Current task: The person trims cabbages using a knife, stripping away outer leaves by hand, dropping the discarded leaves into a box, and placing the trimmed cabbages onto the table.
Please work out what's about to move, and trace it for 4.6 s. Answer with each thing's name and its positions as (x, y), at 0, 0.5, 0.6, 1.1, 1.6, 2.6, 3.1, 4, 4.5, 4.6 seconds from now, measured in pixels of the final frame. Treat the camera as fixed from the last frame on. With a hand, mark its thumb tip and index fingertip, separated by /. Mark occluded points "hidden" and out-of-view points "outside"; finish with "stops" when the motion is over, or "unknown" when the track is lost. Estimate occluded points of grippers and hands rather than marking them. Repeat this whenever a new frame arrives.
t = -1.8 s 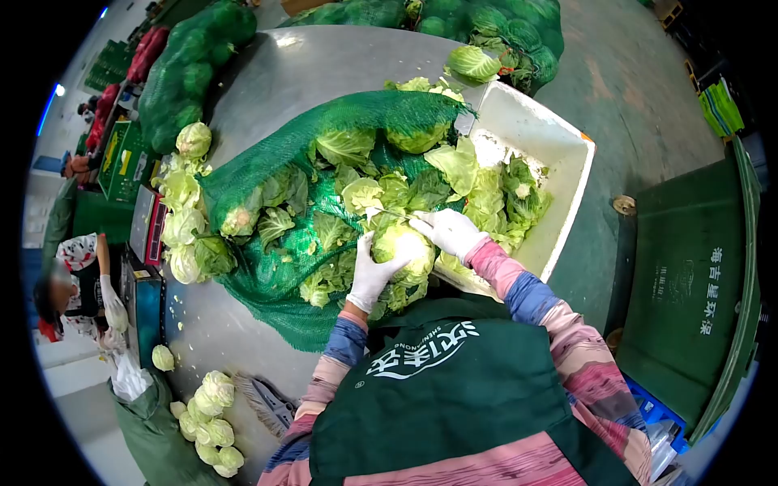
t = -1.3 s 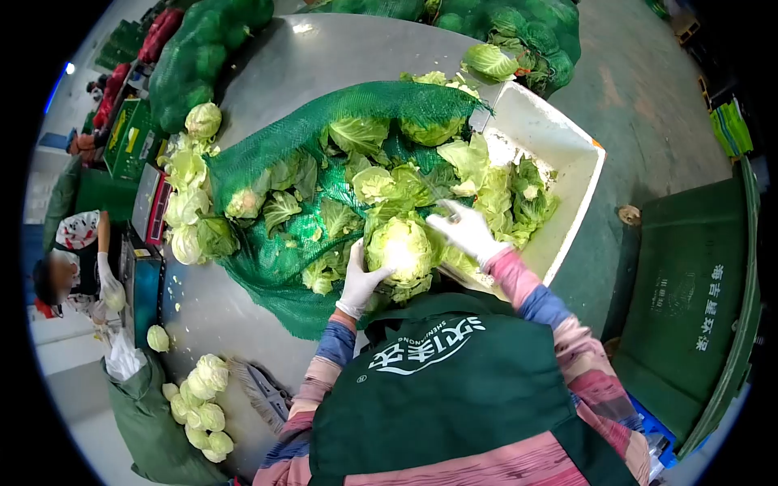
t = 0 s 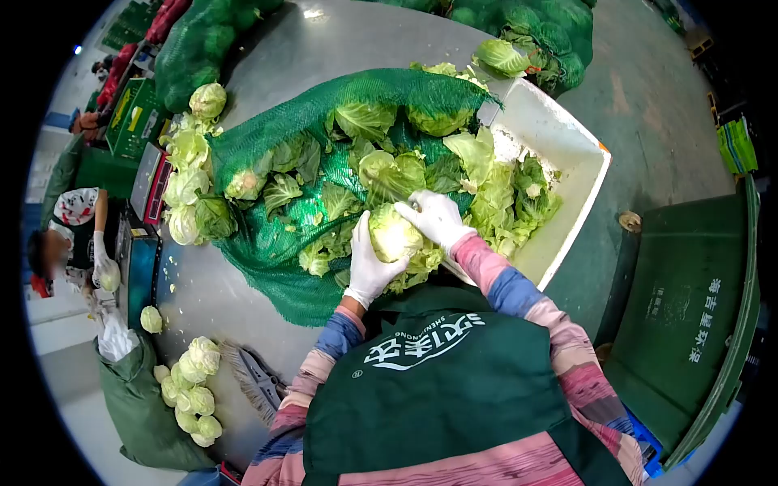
pale green cabbage: (394, 233) (375, 231) (381, 232) (384, 229) (388, 232) (377, 223) (394, 224) (354, 201) (301, 209) (298, 211)
small knife: hidden hidden hidden (390, 180) hidden hidden hidden (375, 189) hidden hidden
left hand: (405, 258)/(365, 212) (372, 251)/(346, 218) (380, 254)/(351, 213) (402, 238)/(352, 219) (406, 247)/(358, 216) (396, 219)/(359, 219) (418, 249)/(375, 199) (364, 218)/(343, 190) (292, 235)/(323, 205) (291, 233)/(321, 200)
right hand: (398, 208)/(413, 200) (442, 210)/(457, 208) (429, 203)/(446, 189) (396, 204)/(413, 201) (417, 217)/(426, 189) (419, 205)/(429, 177) (407, 215)/(408, 188) (380, 219)/(388, 171) (428, 212)/(433, 184) (395, 229)/(405, 183)

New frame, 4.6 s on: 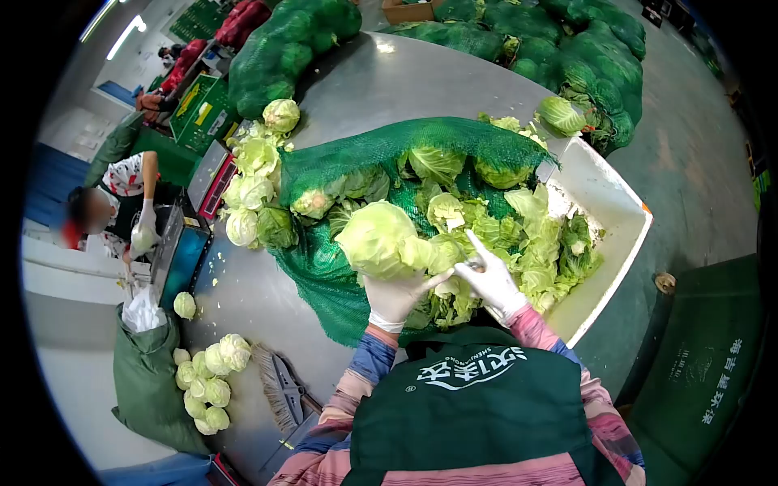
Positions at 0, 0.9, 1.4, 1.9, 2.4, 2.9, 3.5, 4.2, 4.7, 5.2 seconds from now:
pale green cabbage: (377, 239) (273, 305) (194, 294) (194, 294) (194, 294) (194, 294) (194, 294) hidden hidden hidden
green cabbage with a pale stem end: (312, 203) (312, 203) (311, 204) (314, 215) (444, 249) (476, 233) (487, 239) (453, 256) (453, 261) (452, 248)
small knife: hidden hidden hidden (537, 256) (478, 239) (505, 254) (502, 262) (481, 249) (464, 243) (446, 237)
bunch of loose cabbage leaves: (456, 292) (460, 268) (539, 278) (547, 267) stops
left hand: (362, 257)/(394, 233) (265, 320)/(286, 300) (295, 201)/(315, 205) (290, 218)/(316, 211) (440, 275)/(433, 273) (486, 264)/(459, 207) (486, 269)/(471, 212) (460, 272)/(426, 237) (452, 275)/(423, 237) (457, 252)/(438, 222)
right hand: (456, 269)/(469, 229) (475, 291)/(477, 253) (565, 277)/(580, 266) (526, 272)/(535, 262) (462, 255)/(478, 229) (500, 262)/(506, 256) (499, 270)/(506, 264) (471, 264)/(475, 247) (499, 252)/(527, 229) (461, 248)/(465, 218)

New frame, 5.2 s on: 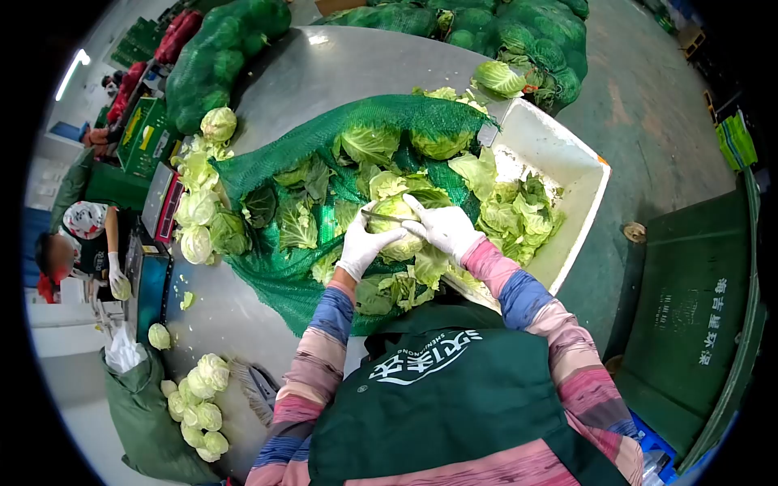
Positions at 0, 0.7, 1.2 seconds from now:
green cabbage with a pale stem end: (395, 227) (393, 239) (419, 218)
left hand: (402, 231)/(379, 204) (388, 260)/(373, 213) (436, 239)/(390, 192)
right hand: (405, 226)/(406, 195) (467, 207)/(483, 187) (448, 211)/(444, 214)

